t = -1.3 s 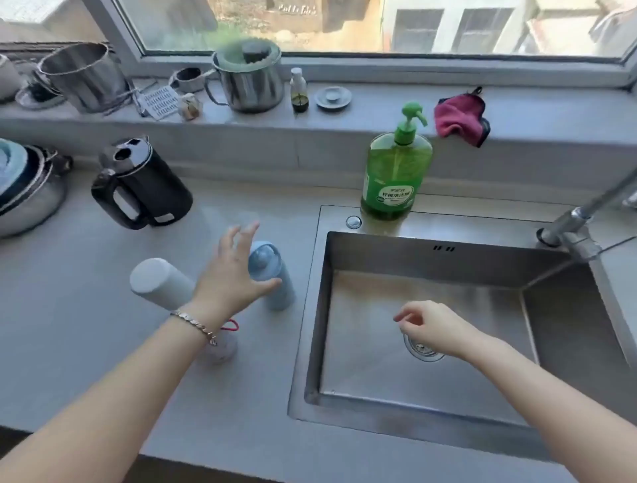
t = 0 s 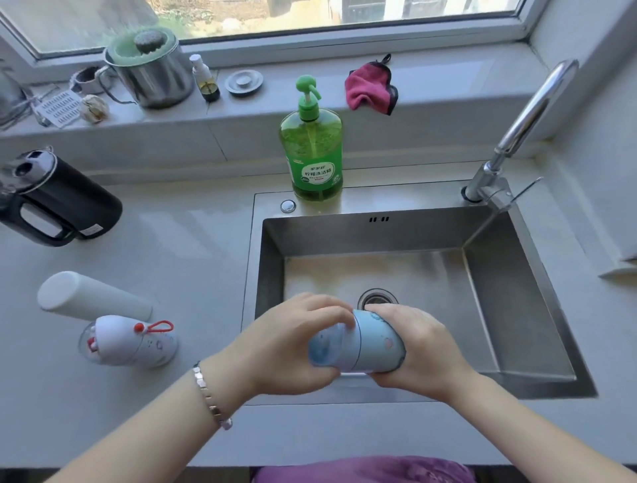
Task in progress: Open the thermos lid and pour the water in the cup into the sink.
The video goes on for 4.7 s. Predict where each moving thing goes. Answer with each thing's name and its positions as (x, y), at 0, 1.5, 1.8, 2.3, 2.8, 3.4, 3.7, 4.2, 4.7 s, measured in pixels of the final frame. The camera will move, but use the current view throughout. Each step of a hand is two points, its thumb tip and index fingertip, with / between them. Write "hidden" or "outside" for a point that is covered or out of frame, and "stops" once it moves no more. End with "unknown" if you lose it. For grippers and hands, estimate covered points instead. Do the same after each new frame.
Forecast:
light blue thermos body: (378, 344) (433, 307) (411, 319) (284, 282) (217, 262) (213, 269) stops
blue domed thermos lid: (332, 344) (240, 355) (228, 336) (195, 243) (189, 254) (188, 262) stops
short white patterned thermos body: (154, 346) (154, 346) (154, 346) (154, 346) (154, 346) (152, 348) (216, 355) (212, 354) (351, 320)
white domed lid with red loop: (111, 340) (111, 340) (111, 340) (111, 340) (111, 340) (111, 338) (168, 340) (148, 346) (203, 338)
left hand: (337, 368)/(357, 326) (255, 351)/(231, 338) (244, 339)/(222, 318) (192, 257)/(194, 231) (177, 258)/(171, 228) (122, 353)/(125, 312) (188, 357)/(177, 315) (173, 362)/(159, 329) (233, 352)/(207, 323)
right hand: (371, 365)/(365, 307) (423, 319)/(409, 285) (406, 341)/(400, 301) (265, 299)/(283, 260) (196, 286)/(218, 248) (251, 321)/(250, 289) (184, 418)/(205, 317) (184, 382)/(182, 338) (346, 345)/(329, 299)

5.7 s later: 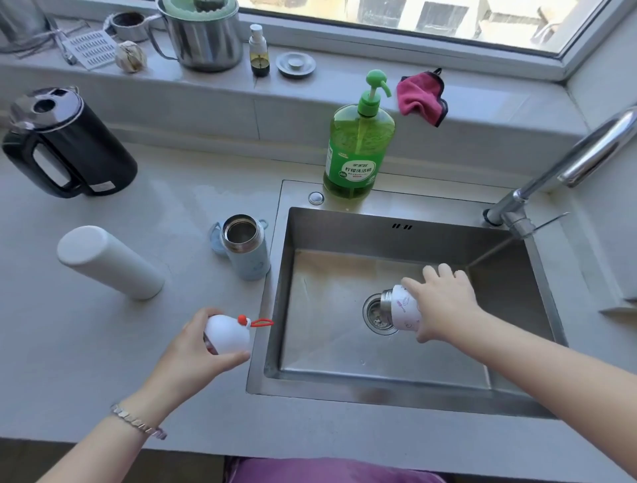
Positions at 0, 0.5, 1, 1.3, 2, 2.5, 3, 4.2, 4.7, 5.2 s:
short white patterned thermos body: (410, 308) (263, 307) (237, 305) stops
white domed lid with red loop: (227, 336) (157, 348) (197, 297) (186, 316) (176, 334) stops
tall white thermos body: (116, 267) (116, 267) (116, 267) (116, 267) (120, 270) (164, 198) (412, 329) (402, 349) (443, 319) (448, 318)
flat white thermos lid: (83, 247) (83, 247) (83, 247) (83, 247) (93, 243) (68, 188) (397, 311) (361, 346) (287, 359) (272, 366)
left hand: (249, 356)/(231, 322) (179, 364)/(158, 328) (209, 307)/(187, 276) (201, 325)/(176, 298) (123, 257)/(96, 232) (175, 215)/(116, 125) (442, 335)/(390, 293) (373, 374)/(383, 320) (309, 372)/(293, 336) (295, 380)/(280, 344)
right hand: (413, 329)/(405, 282) (246, 335)/(253, 289) (252, 337)/(261, 289) (272, 335)/(268, 312) (286, 321)/(282, 303) (298, 293)/(301, 233) (400, 362)/(401, 307) (403, 372)/(385, 325) (440, 334)/(429, 298) (447, 334)/(433, 299)

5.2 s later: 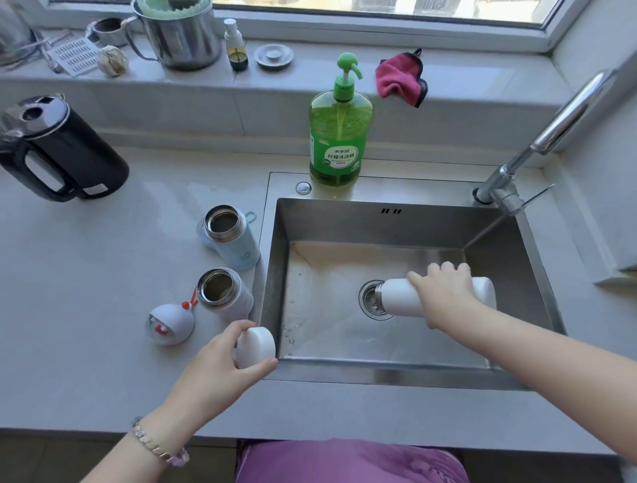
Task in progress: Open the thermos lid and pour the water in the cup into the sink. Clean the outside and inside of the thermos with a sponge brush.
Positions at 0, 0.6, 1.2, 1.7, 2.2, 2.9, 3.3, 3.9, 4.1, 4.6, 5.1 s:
tall white thermos body: (434, 297) (279, 338) (226, 343) (218, 344) stops
flat white thermos lid: (255, 348) (141, 383) (112, 331) (132, 337) stops
yellow sponge brush with blue handle: hidden hidden hidden hidden outside outside hidden (591, 20) (422, 124) (374, 120) (359, 110)
left hand: (277, 360)/(263, 327) (165, 389)/(146, 358) (123, 343)/(107, 316) (109, 294)/(116, 280) (398, 168)/(399, 177) outside outside (432, 66)/(425, 69) (325, 95)/(325, 79) (360, 44)/(354, 54) (354, 69)/(356, 76)
right hand: (432, 312)/(418, 279) (265, 375)/(269, 332) (225, 375)/(228, 321) (281, 344)/(283, 326) (517, 217)/(513, 203) unknown

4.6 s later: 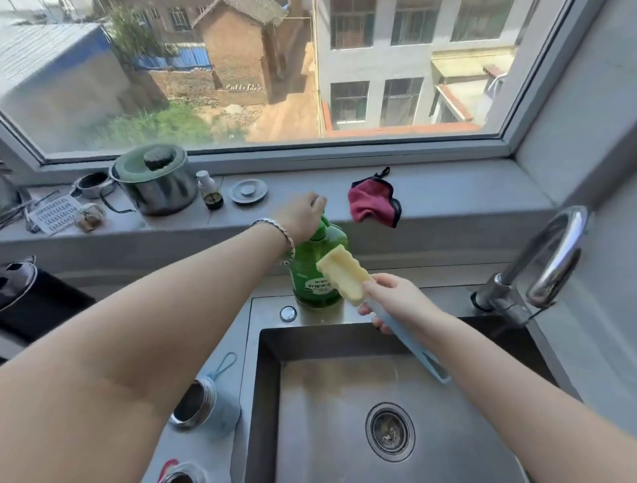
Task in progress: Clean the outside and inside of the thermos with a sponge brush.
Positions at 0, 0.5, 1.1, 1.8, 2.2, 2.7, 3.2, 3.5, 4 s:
yellow sponge brush with blue handle: (345, 275) (331, 258) (335, 263) (332, 263) (329, 260) (359, 391) (349, 467) (367, 463) (470, 458)
left hand: (324, 194)/(321, 197) (323, 211)/(326, 214) (323, 210)/(324, 215) (323, 208)/(321, 212) (322, 208)/(324, 204) (215, 451)/(225, 444) outside outside outside
right hand: (363, 283)/(352, 285) (343, 268)/(337, 270) (349, 279)/(340, 278) (320, 281)/(330, 267) (313, 259)/(318, 257) (349, 381)/(347, 399) (331, 436)/(343, 472) (350, 454)/(354, 474) (448, 466)/(460, 466)

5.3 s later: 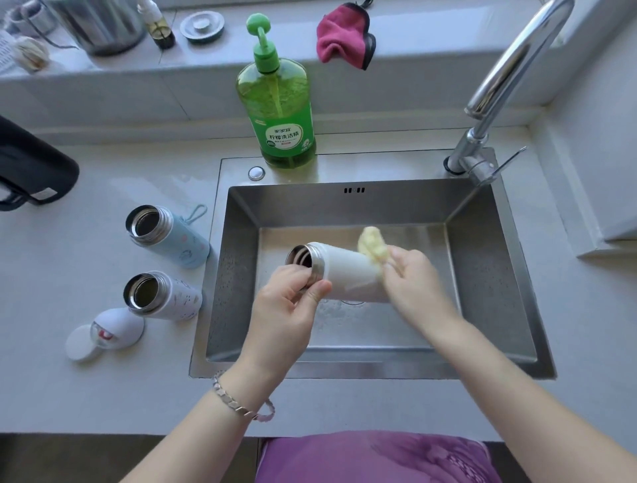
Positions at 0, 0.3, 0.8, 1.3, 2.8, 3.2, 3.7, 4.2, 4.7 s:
tall white thermos body: (340, 273) (346, 283) (339, 275) (353, 281) (330, 300) (336, 295) (347, 291) (333, 293) (315, 293)
yellow sponge brush with blue handle: (374, 248) (362, 252) (374, 254) (443, 259) (329, 261) (368, 266) (423, 269) (401, 267) (334, 266)
left hand: (323, 281)/(320, 298) (330, 288)/(317, 304) (313, 281)/(303, 295) (315, 298)/(320, 292) (320, 313)/(309, 331) (311, 304)/(302, 321) (310, 313)/(308, 313) (292, 293)/(307, 306) (321, 305)/(334, 304)
right hand: (378, 257)/(358, 255) (368, 259)/(353, 269) (378, 263)/(361, 258) (406, 269)/(405, 259) (345, 274)/(333, 287) (373, 276)/(362, 280) (384, 281)/(390, 286) (409, 265)/(417, 251) (342, 289)/(324, 266)

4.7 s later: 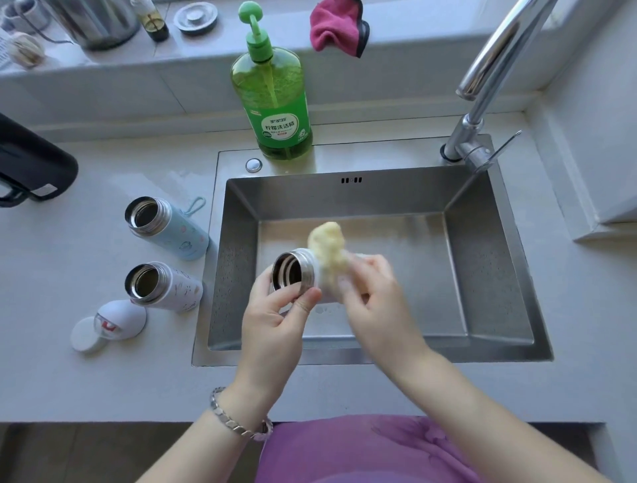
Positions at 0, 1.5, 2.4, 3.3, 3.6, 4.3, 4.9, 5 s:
tall white thermos body: (311, 276) (331, 286) (333, 277) (322, 282) (321, 280) (323, 283) (298, 284) (293, 280)
yellow sponge brush with blue handle: (329, 250) (336, 253) (387, 234) (353, 241) (344, 244) (350, 244) (367, 274) (383, 261)
left hand: (317, 286)/(330, 286) (310, 301)/(317, 303) (343, 327)/(306, 237) (338, 315)/(321, 256) (331, 310)/(317, 252) (333, 312)/(321, 250) (307, 310)/(313, 250) (301, 298)/(317, 246)
right hand: (338, 272)/(320, 250) (348, 270)/(348, 278) (357, 265)/(372, 235) (364, 253)/(366, 284) (355, 262)/(346, 285) (361, 260)/(347, 277) (373, 276)/(377, 301) (372, 261)/(367, 272)

